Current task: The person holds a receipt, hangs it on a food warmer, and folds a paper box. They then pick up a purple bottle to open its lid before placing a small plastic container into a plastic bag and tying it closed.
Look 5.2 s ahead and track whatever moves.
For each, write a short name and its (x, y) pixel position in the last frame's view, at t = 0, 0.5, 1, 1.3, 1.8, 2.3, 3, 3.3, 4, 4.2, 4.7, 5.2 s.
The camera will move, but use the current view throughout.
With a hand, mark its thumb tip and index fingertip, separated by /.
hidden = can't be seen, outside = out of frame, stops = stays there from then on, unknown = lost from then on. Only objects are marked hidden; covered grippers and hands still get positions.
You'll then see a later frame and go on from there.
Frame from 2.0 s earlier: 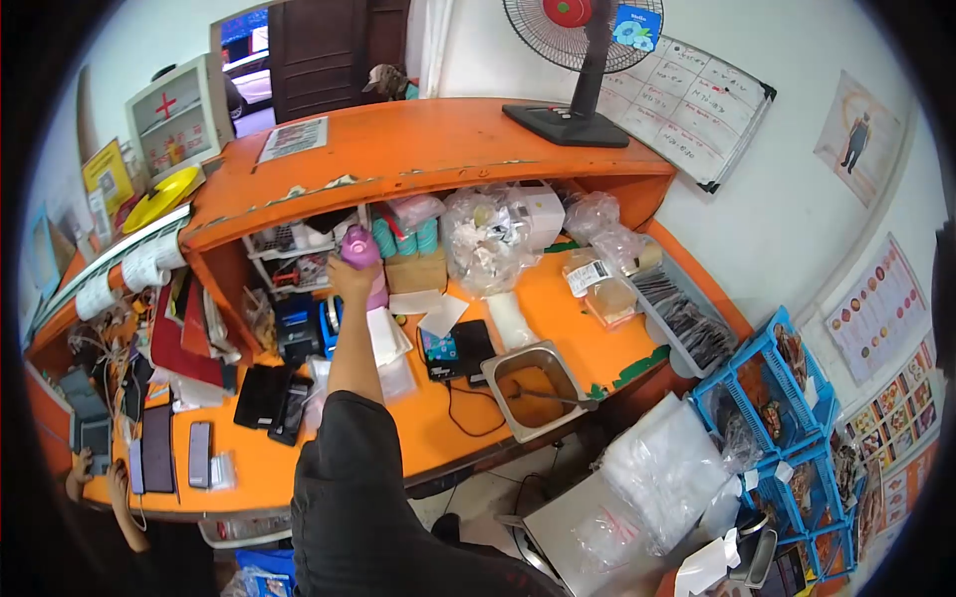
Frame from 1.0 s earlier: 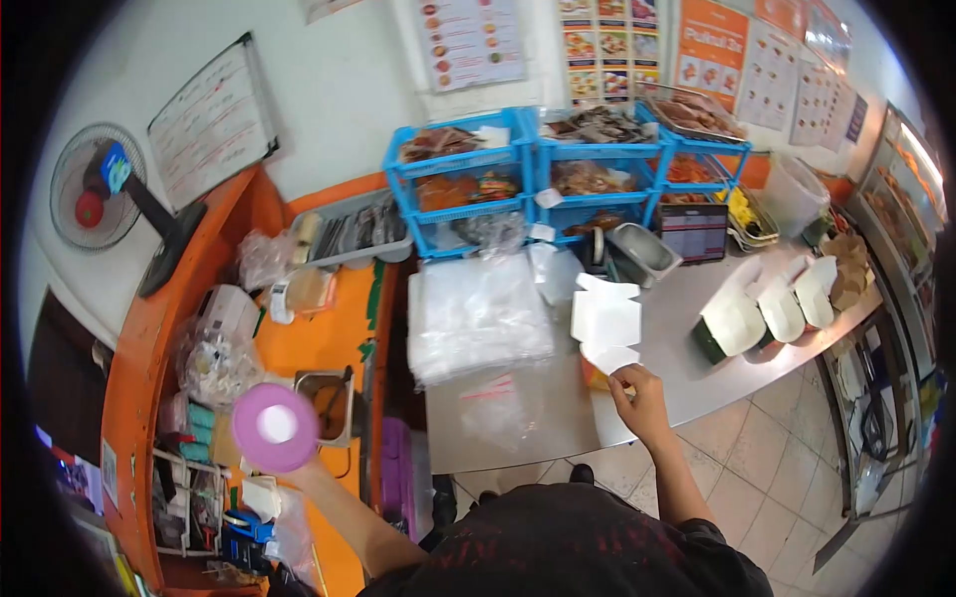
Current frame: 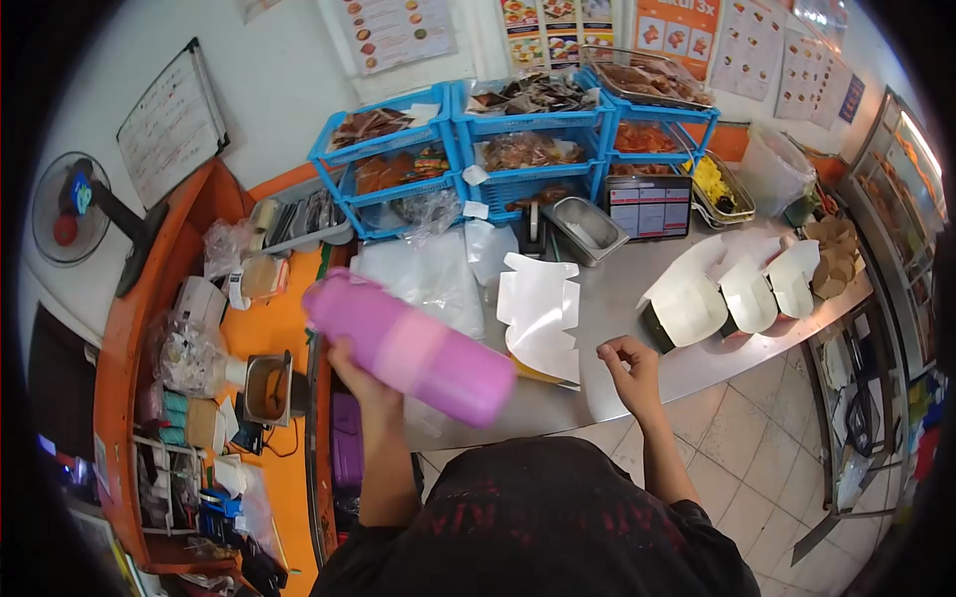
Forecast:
purple water bottle: (409, 348) (490, 377) (484, 387) (484, 390) (486, 388) (479, 403) (396, 482) (278, 540) hidden hidden hidden hidden
left hand: (338, 330)/(360, 299) (524, 392)/(475, 346) (518, 401)/(465, 363) (514, 417)/(463, 361) (516, 414)/(471, 360) (510, 409)/(452, 338) (369, 425)/(248, 443) (234, 371)/(88, 415) unknown
right hand: (603, 345)/(605, 350) (484, 388)/(493, 337) (493, 416)/(480, 352) (487, 418)/(481, 359) (486, 421)/(491, 341) (475, 457)/(466, 339) (602, 529)/(650, 430) outside unknown

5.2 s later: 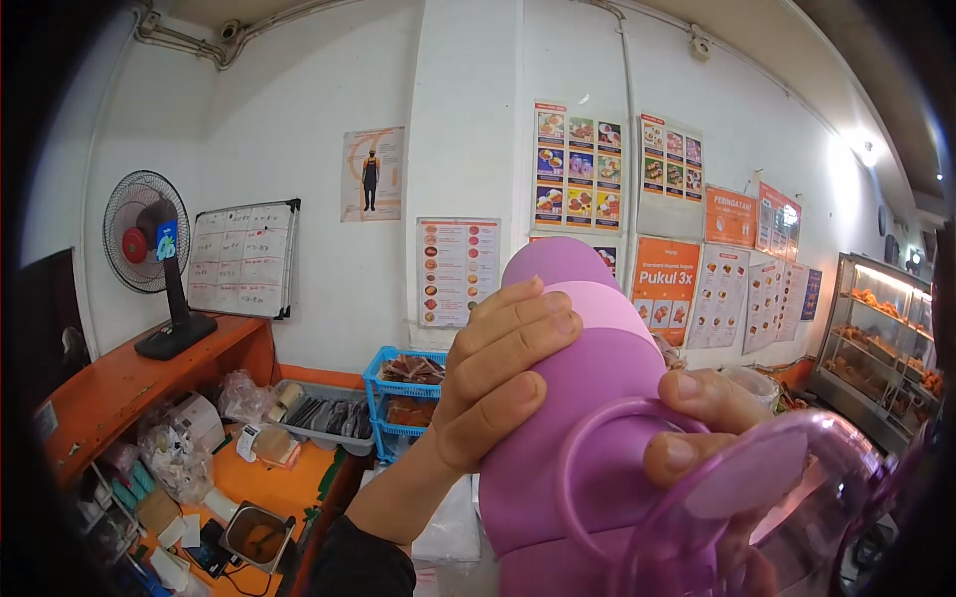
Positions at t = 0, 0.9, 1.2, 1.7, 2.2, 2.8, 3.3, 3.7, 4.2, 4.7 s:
purple water bottle: (575, 425) (578, 432) (580, 437) (579, 439) (578, 440) (551, 479) (517, 531) (486, 542) (477, 554) (481, 553)
right hand: (716, 542)/(664, 438) (718, 541)/(694, 453) (719, 546)/(695, 458) (713, 548)/(694, 469) (724, 565)/(690, 477) outside/(569, 509) (580, 483)/(560, 464) (523, 507)/(516, 484) (486, 562)/(476, 554) (494, 576)/(480, 554)

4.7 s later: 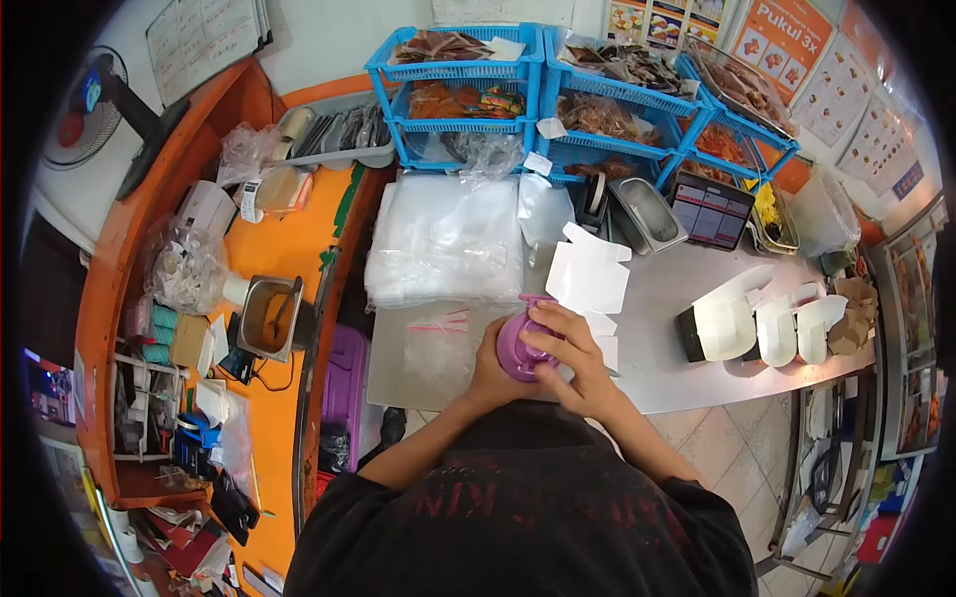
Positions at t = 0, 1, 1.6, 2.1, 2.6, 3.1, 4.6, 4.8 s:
purple water bottle: (527, 345) (525, 347) (392, 409) (161, 396) (165, 383) stops
white and orange paper box: (587, 288) (587, 288) (587, 288) (587, 288) (587, 288) (587, 288) (526, 364) (530, 350)
left hand: (552, 373)/(514, 313) (549, 371)/(511, 313) (427, 429)/(356, 375) (171, 390)/(143, 404) (170, 372)/(155, 390) (297, 346)/(272, 338) (558, 359)/(551, 356) (564, 359)/(565, 355)
right hand: (540, 365)/(526, 334) (526, 390)/(526, 330) (384, 460)/(371, 412) (264, 399)/(263, 391) (345, 372)/(347, 373) (443, 415)/(450, 421) (587, 352)/(586, 352) (581, 352)/(577, 358)

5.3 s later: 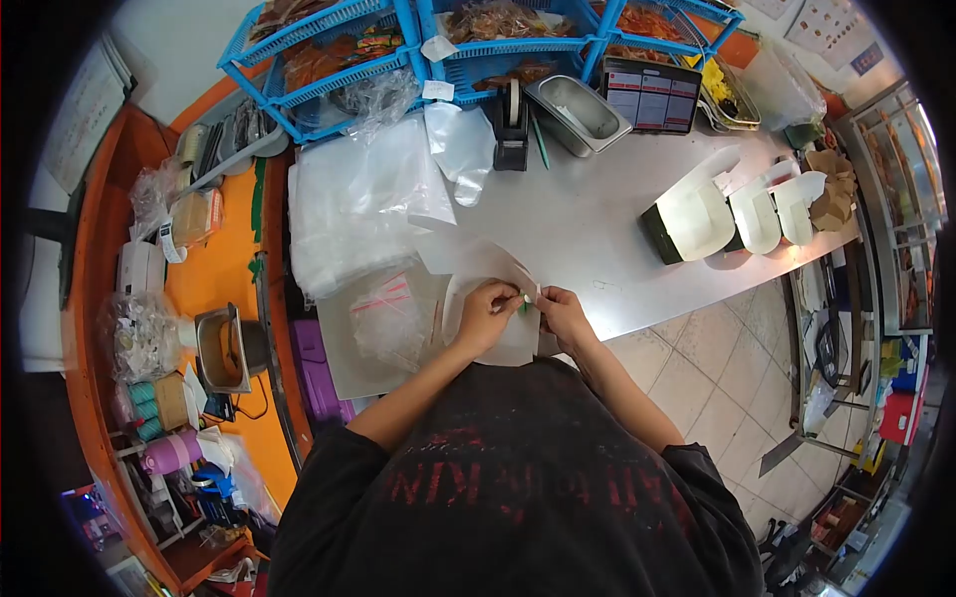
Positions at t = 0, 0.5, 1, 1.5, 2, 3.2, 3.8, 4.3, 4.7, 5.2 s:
white and orange paper box: (485, 293) (496, 285) (502, 286) (505, 291) (506, 290) (505, 288) (505, 287) (494, 266) (501, 258) (537, 296)
left hand: (518, 296)/(517, 293) (524, 294)/(524, 294) (525, 295)/(525, 295) (522, 299)/(522, 302) (525, 301)/(527, 299) (519, 326)/(520, 327) (528, 332)/(527, 321) (459, 276)/(438, 256) (484, 272)/(510, 246) (486, 256)/(488, 247)
right hand: (531, 291)/(527, 297) (529, 297)/(528, 299) (535, 292)/(530, 298) (534, 299)/(545, 303) (540, 295)/(542, 298) (531, 321)/(534, 326) (532, 322)/(531, 326) (540, 318)/(549, 322) (549, 285)/(536, 268) (521, 263)/(521, 263)

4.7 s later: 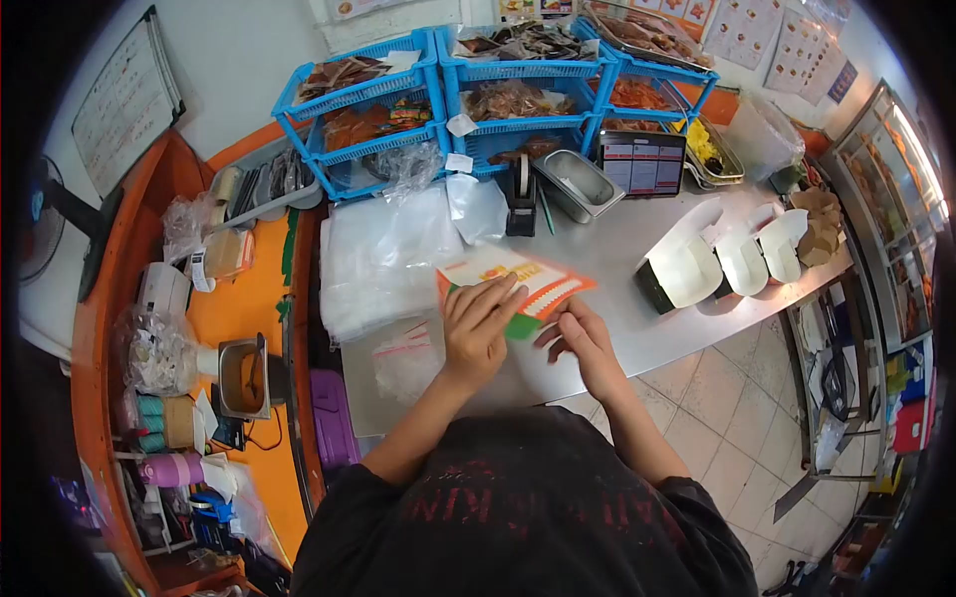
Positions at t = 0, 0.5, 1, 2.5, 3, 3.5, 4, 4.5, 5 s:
white and orange paper box: (515, 298) (544, 336) (526, 349) (536, 357) (538, 362) (548, 361) (521, 352) (514, 360) (512, 351)
left hand: (501, 310)/(523, 286) (502, 301)/(503, 294) (500, 307)/(504, 301) (512, 324)/(517, 317) (512, 327)/(513, 323) (515, 331)/(518, 307) (486, 301)/(480, 283) (522, 331)/(519, 328) (533, 341)/(534, 335)
right hand: (555, 316)/(544, 306) (531, 305)/(531, 305) (533, 317)/(533, 314) (524, 326)/(520, 323) (520, 327)/(515, 323) (524, 331)/(519, 326) (564, 333)/(559, 316) (560, 331)/(557, 330) (541, 350)/(542, 341)

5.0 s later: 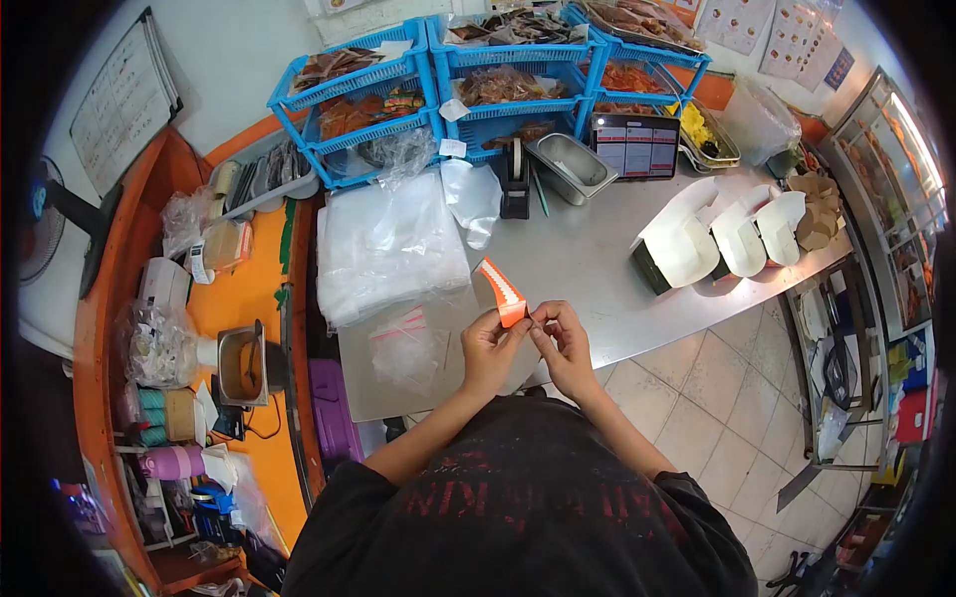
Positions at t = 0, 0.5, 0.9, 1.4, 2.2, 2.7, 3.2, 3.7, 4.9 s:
white and orange paper box: (505, 328) (507, 329) (495, 342) (488, 335) (494, 321) (491, 320) (485, 327) (493, 331) (620, 346)
left hand: (525, 318)/(526, 312) (514, 307)/(520, 302) (518, 322)/(518, 318) (525, 321)/(529, 306) (524, 309)/(530, 302) (525, 309)/(531, 302) (516, 312)/(515, 304) (525, 312)/(523, 306) (649, 391)/(667, 355)
right hand: (533, 326)/(535, 318) (537, 321)/(538, 318) (535, 313)/(536, 313) (532, 314)/(535, 312) (529, 315)/(534, 311) (530, 312)/(534, 308) (534, 309)/(535, 303) (536, 308)/(535, 306) (659, 371)/(664, 365)

